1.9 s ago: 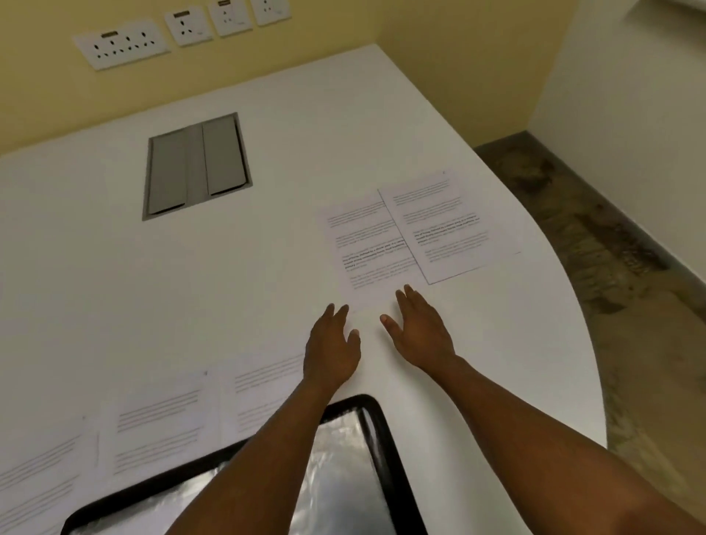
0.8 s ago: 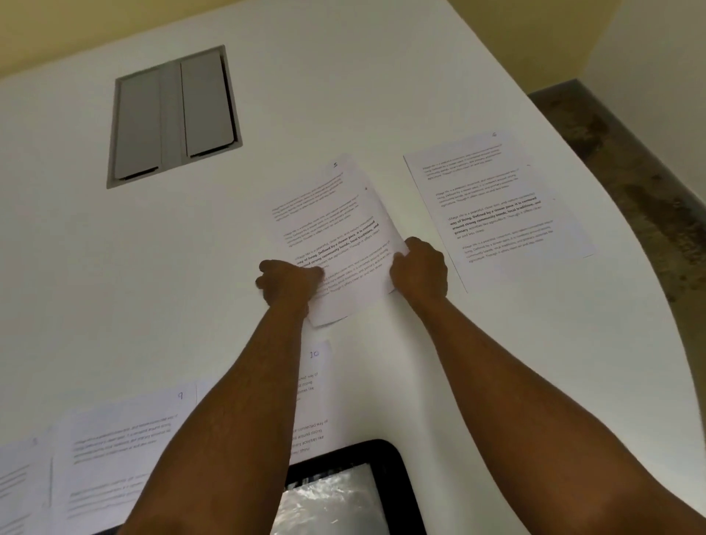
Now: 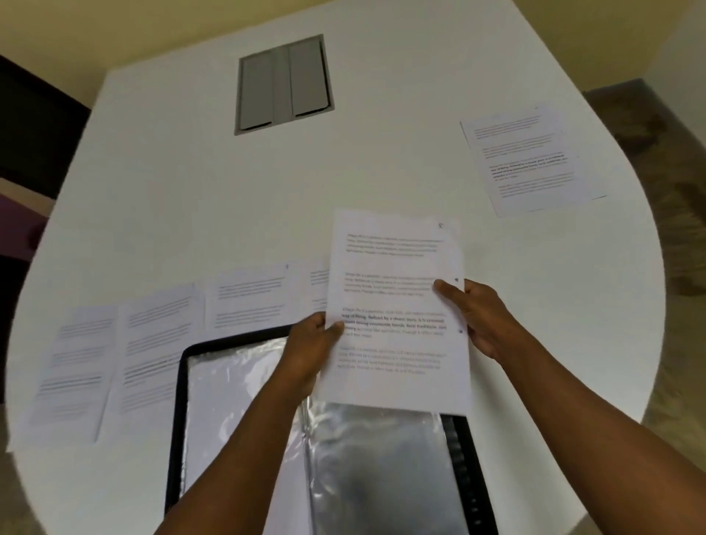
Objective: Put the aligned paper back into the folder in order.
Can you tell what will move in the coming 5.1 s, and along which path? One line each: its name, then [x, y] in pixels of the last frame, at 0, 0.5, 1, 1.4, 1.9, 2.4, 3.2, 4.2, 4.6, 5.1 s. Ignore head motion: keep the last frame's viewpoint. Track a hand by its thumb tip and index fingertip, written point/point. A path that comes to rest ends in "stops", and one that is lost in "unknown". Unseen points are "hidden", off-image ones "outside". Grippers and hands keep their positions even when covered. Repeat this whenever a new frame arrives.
printed sheet numbered 5: [395, 309] [439, 354] [447, 336] [463, 288] [460, 214] [354, 221] [339, 262] [339, 279] [344, 280] [349, 293]
black folder with clear plastic sleeves: [309, 452] [309, 452] [349, 416] [345, 426] [333, 443] [328, 460] [329, 463] [319, 470] [318, 470] [317, 464]
left hand: [342, 325]/[348, 317] [320, 373]/[312, 345] [318, 356]/[324, 354] [333, 361]/[337, 345] [340, 345]/[343, 345] [342, 336]/[346, 341] [321, 343]/[322, 343] [331, 329]/[329, 332] [324, 330]/[326, 331] [372, 327]/[369, 333]
right hand: [436, 285]/[433, 287] [477, 324]/[482, 315] [493, 320]/[507, 308] [509, 282]/[526, 273] [491, 226]/[501, 221] [384, 220]/[390, 217] [370, 248]/[373, 244] [370, 262]/[369, 255] [372, 263]/[372, 257] [374, 275]/[376, 269]

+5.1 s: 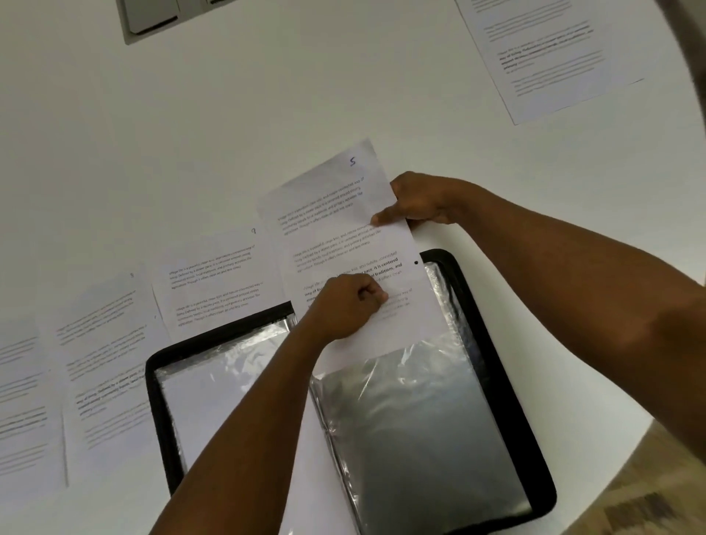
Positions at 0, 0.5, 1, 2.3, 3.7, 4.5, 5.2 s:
printed sheet numbered 5: [347, 256] [373, 315] [390, 351] [393, 422] [274, 447] [251, 435] [251, 435]
black folder with clear plastic sleeves: [329, 419] [329, 421] [330, 424] [337, 472] [326, 469] [358, 338] [358, 338]
left hand: [384, 294]/[381, 300] [379, 288]/[375, 296] [353, 310]/[355, 308] [358, 351]/[320, 308] [260, 512]/[236, 462] [384, 413]/[358, 370] [541, 164]/[512, 137]
right hand: [375, 226]/[372, 216] [396, 267]/[400, 260] [373, 257]/[378, 253] [403, 362]/[402, 373] [287, 526]/[283, 459] [394, 407]/[399, 365] [579, 148]/[579, 138]

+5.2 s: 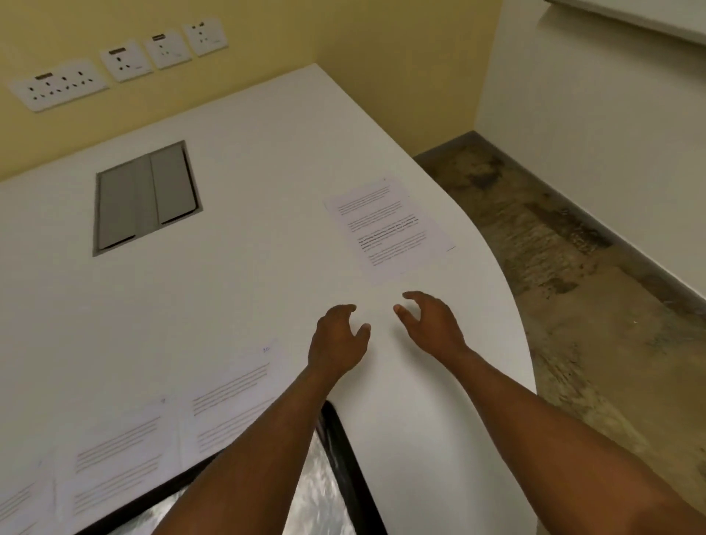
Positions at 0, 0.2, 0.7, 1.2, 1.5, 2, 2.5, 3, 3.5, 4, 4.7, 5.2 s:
printed sheet numbered 6: [385, 227] [385, 227] [380, 225] [387, 234] [384, 261] [312, 398] outside [273, 515] [311, 363] [317, 334] [288, 332] [281, 326]
black folder with clear plastic sleeves: [298, 496] [298, 496] [298, 496] [298, 496] [298, 496] [298, 496] [298, 496] [298, 496] [298, 496] outside outside outside
left hand: [368, 324]/[352, 304] [380, 284]/[364, 265] [378, 248]/[362, 245] [363, 266]/[342, 256] [344, 302]/[335, 296] [251, 479]/[258, 464] outside outside [226, 514]/[219, 473] [242, 488]/[246, 475] [233, 500]/[228, 483] [224, 482]/[229, 475]
right hand: [396, 308]/[404, 297] [412, 268]/[422, 257] [420, 237]/[448, 224] [430, 248]/[434, 252] [439, 289]/[441, 290] [375, 456]/[376, 448] outside [309, 524]/[313, 513] [338, 379]/[342, 370] [343, 346]/[343, 345] [316, 341]/[318, 336] [306, 333]/[309, 328]

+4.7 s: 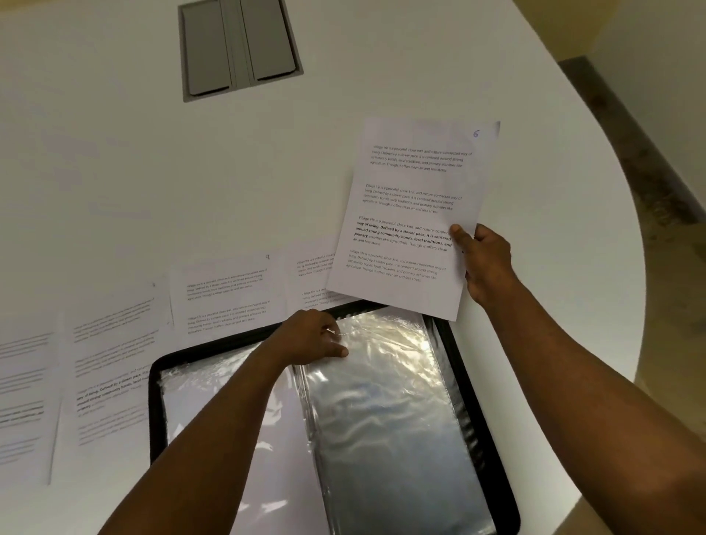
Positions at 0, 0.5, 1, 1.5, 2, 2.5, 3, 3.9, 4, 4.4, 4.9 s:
printed sheet numbered 6: [410, 216] [403, 209] [366, 185] [341, 232] [352, 248] [347, 282] [357, 327] [381, 409] [383, 424] [384, 428] [392, 436]
left hand: [348, 350]/[339, 337] [340, 334]/[343, 331] [337, 325]/[339, 329] [339, 324]/[340, 321] [318, 332]/[319, 333] [328, 329]/[327, 330] [323, 330]/[326, 330] [325, 328]/[326, 327] [326, 328]/[326, 327] [320, 328]/[323, 328] [334, 359]/[309, 315]
right hand: [451, 228]/[452, 223] [443, 218]/[443, 214] [389, 220]/[394, 207] [374, 253]/[373, 242] [388, 254]/[385, 244] [387, 287]/[377, 274] [384, 297]/[396, 292] [369, 312]/[367, 311] [374, 327]/[369, 325] [360, 296]/[375, 305] [403, 372]/[410, 376]

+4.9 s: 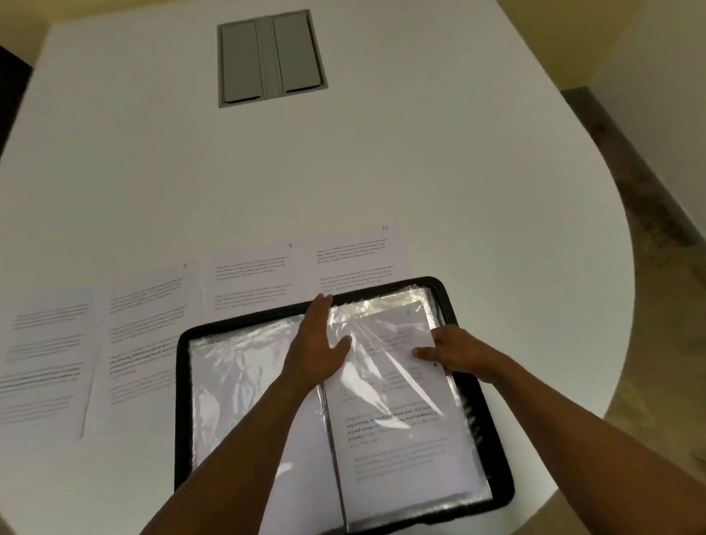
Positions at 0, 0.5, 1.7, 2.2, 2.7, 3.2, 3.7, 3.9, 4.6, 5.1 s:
printed sheet numbered 6: [399, 410] [335, 439] [260, 422] stops
printed sheet numbered 7: [44, 366] [44, 366] [44, 366] [44, 366] [53, 373] [23, 395] [58, 363] [105, 346] [335, 334] [417, 297]
black folder with clear plastic sleeves: [331, 417] [331, 432] [330, 410] stops
left hand: [349, 337]/[328, 297] [362, 398]/[328, 354] [169, 428]/[156, 409] [12, 421]/outside [22, 409]/outside outside outside outside/[1, 415] [261, 391]/[270, 378] [337, 357]/[340, 351]
right hand: [412, 351]/[418, 356] [341, 349]/[329, 359] [236, 417]/[244, 396] [78, 419]/[91, 409] [65, 410]/[64, 426] [47, 425]/[52, 427] [95, 398]/[105, 395] [157, 385]/[157, 380] [383, 356]/[381, 344] [461, 295]/[462, 286]

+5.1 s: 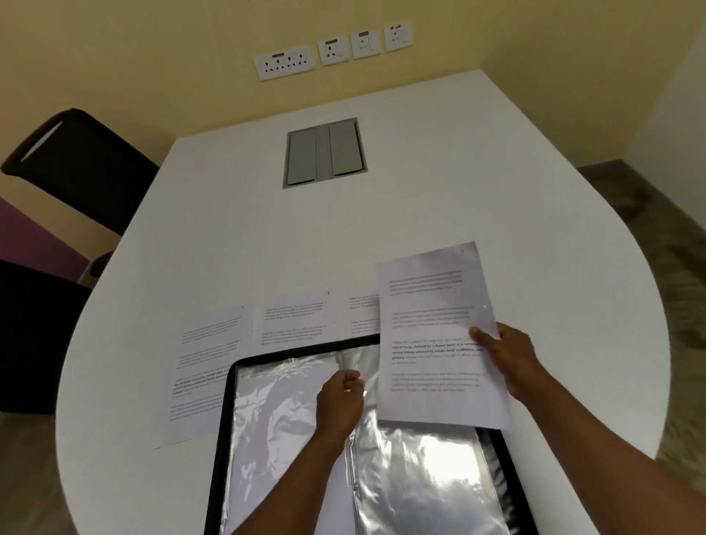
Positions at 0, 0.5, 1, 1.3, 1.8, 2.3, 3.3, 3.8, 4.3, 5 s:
printed sheet numbered 7: [436, 336] [460, 291] [464, 272] [465, 271] [459, 243] [437, 234] [391, 275] [387, 274] [380, 288] [382, 305]
black folder with clear plastic sleeves: [353, 452] [353, 452] [353, 430] [354, 434] [357, 428] [354, 426] [356, 430] [355, 433] [355, 434] [358, 428]
left hand: [358, 381]/[362, 376] [388, 371]/[383, 347] [387, 364]/[388, 360] [396, 358]/[390, 351] [390, 341]/[389, 346] [391, 343]/[393, 344] [391, 341]/[386, 337] [380, 343]/[382, 344] [368, 346]/[372, 345] [417, 344]/[414, 348]
right hand: [470, 329]/[472, 324] [490, 287]/[494, 285] [492, 276]/[495, 274] [494, 278]/[497, 276] [470, 268]/[475, 264] [444, 257]/[450, 253] [421, 281]/[422, 270] [414, 283]/[416, 274] [410, 290]/[409, 282] [404, 303]/[403, 296]

